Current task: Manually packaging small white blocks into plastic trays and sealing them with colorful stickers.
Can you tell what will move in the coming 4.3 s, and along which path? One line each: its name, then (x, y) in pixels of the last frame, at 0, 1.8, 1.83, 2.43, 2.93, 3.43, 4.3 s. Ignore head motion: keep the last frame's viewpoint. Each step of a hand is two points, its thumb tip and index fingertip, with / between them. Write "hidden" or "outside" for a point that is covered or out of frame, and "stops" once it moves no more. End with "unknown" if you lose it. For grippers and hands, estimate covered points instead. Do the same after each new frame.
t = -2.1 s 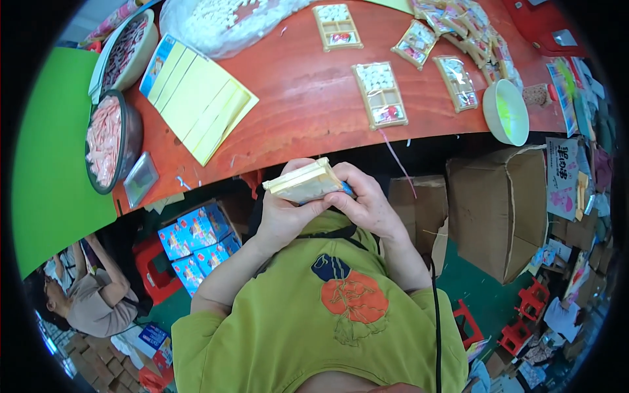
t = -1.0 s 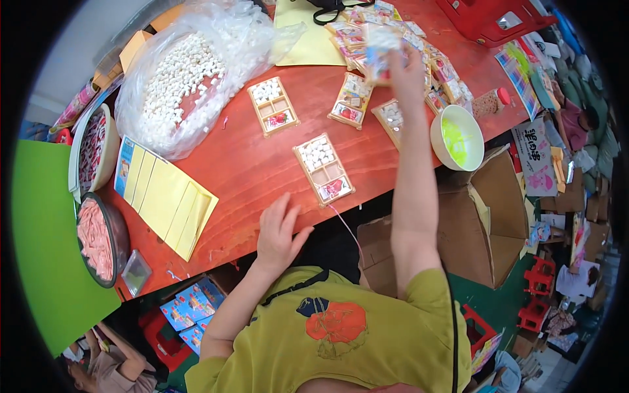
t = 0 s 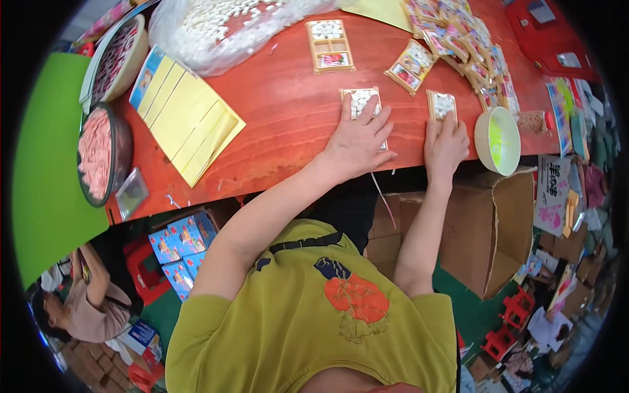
plastic tray of white blocks: (364, 118) (288, 128) stops
plastic tray of white blocks: (443, 116) (363, 114) stops
stack of yellow-backed sticker sheets: (185, 116) (169, 122) (169, 121) (174, 138) (173, 141) (175, 113) (172, 172)
blue label sticker: (146, 76) (136, 75) (134, 76) (136, 88) (141, 82) outside (231, 149)
left hand: (391, 155)/(385, 124) (138, 106)/(139, 100) (138, 108)/(139, 101) (135, 117)/(135, 113) (138, 113)/(138, 110) (129, 98)/(128, 103) (187, 147)/(203, 148)
right hand: (429, 122)/(447, 111) (138, 101)/(134, 98) (138, 102)/(133, 99) (142, 109)/(136, 108) (141, 104)/(140, 101) outside (287, 137)/(300, 95)

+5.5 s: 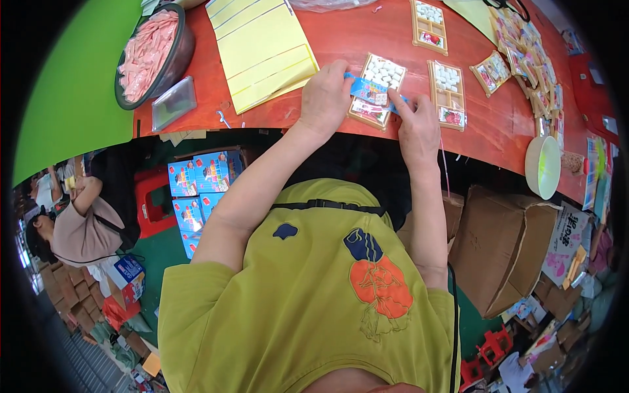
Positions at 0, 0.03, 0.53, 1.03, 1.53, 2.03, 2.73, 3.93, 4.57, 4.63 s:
plastic tray of white blocks: (376, 90) (376, 93) (356, 126) (347, 128) (371, 122) (382, 124) (370, 136) (373, 233) (368, 215) (373, 210)
blue label sticker: (374, 93) (373, 95) (347, 131) (346, 140) (371, 140) (376, 140) (376, 155) (372, 216) (350, 195) (354, 192)
left hand: (352, 78)/(345, 69) (350, 82)/(343, 72) (319, 141)/(308, 134) (332, 135)/(342, 134) (351, 133)/(360, 131) (343, 144)/(336, 134) (355, 150)/(363, 143) (349, 212)/(375, 204) (341, 195)/(351, 179) (342, 194)/(349, 180)
right hand: (410, 111)/(396, 91) (409, 114)/(394, 94) (392, 140)/(372, 123) (403, 137)/(408, 118) (383, 141)/(372, 133) (390, 143)/(386, 132) (382, 154)/(377, 143) (369, 213)/(375, 205) (421, 254)/(367, 200) (419, 266)/(368, 200)

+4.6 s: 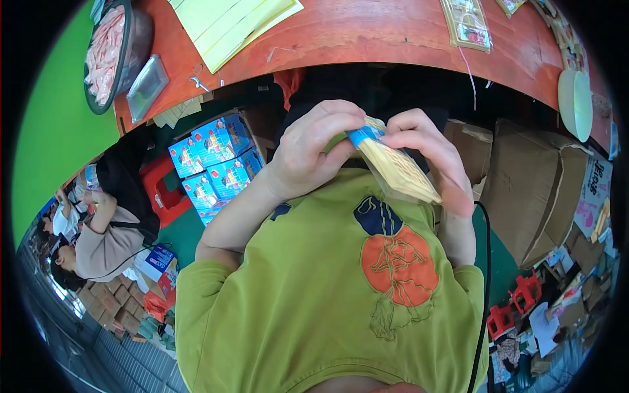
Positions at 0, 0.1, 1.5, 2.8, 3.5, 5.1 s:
plastic tray of white blocks: (395, 162) (400, 156) (540, 31) stops
plastic tray of white blocks: (466, 22) (466, 22) (466, 22) outside (391, 1) (391, 1)
stack of yellow-backed sticker sheets: (234, 22) (234, 22) (234, 22) (234, 22) outside outside
blue label sticker: (364, 136) (368, 131) (542, 31) (539, 36) stops
left hand: (354, 139)/(363, 116) (355, 137)/(361, 117) (352, 60)/(354, 47) (216, 42)/(207, 37) (206, 8)/(186, 7) (193, 37)/(197, 29)
right hand: (469, 211)/(389, 140) (468, 227)/(390, 141) (520, 32)/(526, 28) outside (267, 16)/outside unknown

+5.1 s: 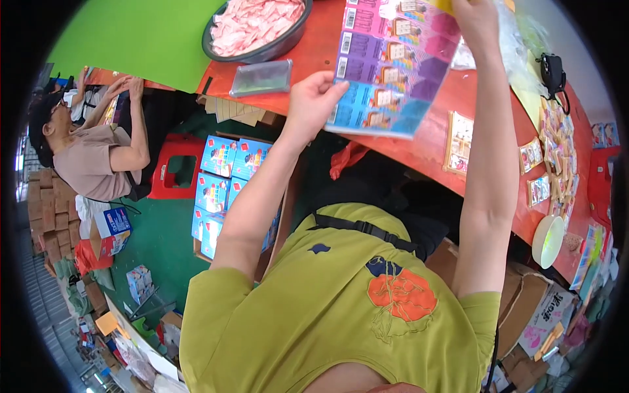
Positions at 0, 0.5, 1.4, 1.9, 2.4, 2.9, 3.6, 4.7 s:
plastic tray of white blocks: (459, 143) (459, 143) (459, 143) (459, 143) (459, 143) (459, 143) (459, 143) (435, 173)
stack of yellow-backed sticker sheets: (393, 61) (396, 84) (393, 83) (389, 73) (400, 90) stops
blue label sticker: (374, 120) (381, 129) (384, 127) (446, 107) (460, 152) (439, 154) (463, 154) (431, 176)
left hand: (346, 84)/(348, 80) (340, 107)/(348, 117) (347, 122)/(349, 120) (328, 98)/(332, 102) (381, 130)/(391, 131) (407, 134)/(416, 140) (436, 141)/(434, 138) (404, 175)/(390, 155)
right hand: outside (373, 105)/(375, 93) (357, 119)/(359, 117) (491, 114)/(485, 107) (439, 176)/(447, 171) (460, 171)/(486, 150) (489, 166)/(491, 161) (456, 188)/(450, 176)

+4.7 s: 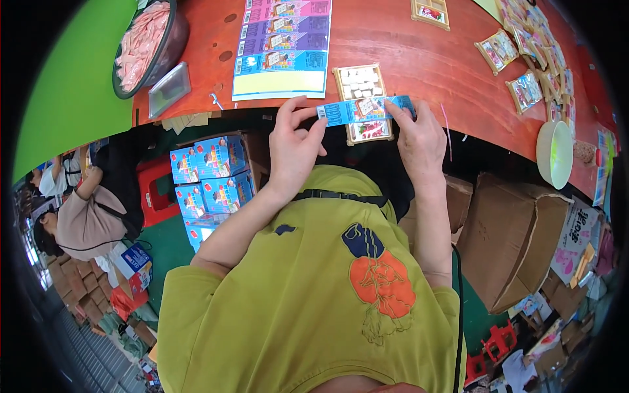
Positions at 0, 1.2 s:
plastic tray of white blocks: (364, 104) (405, 138)
blue label sticker: (366, 109) (378, 155)
left hand: (326, 122)/(306, 105) (376, 158)/(386, 150)
right hand: (405, 114)/(390, 102) (389, 150)/(398, 116)

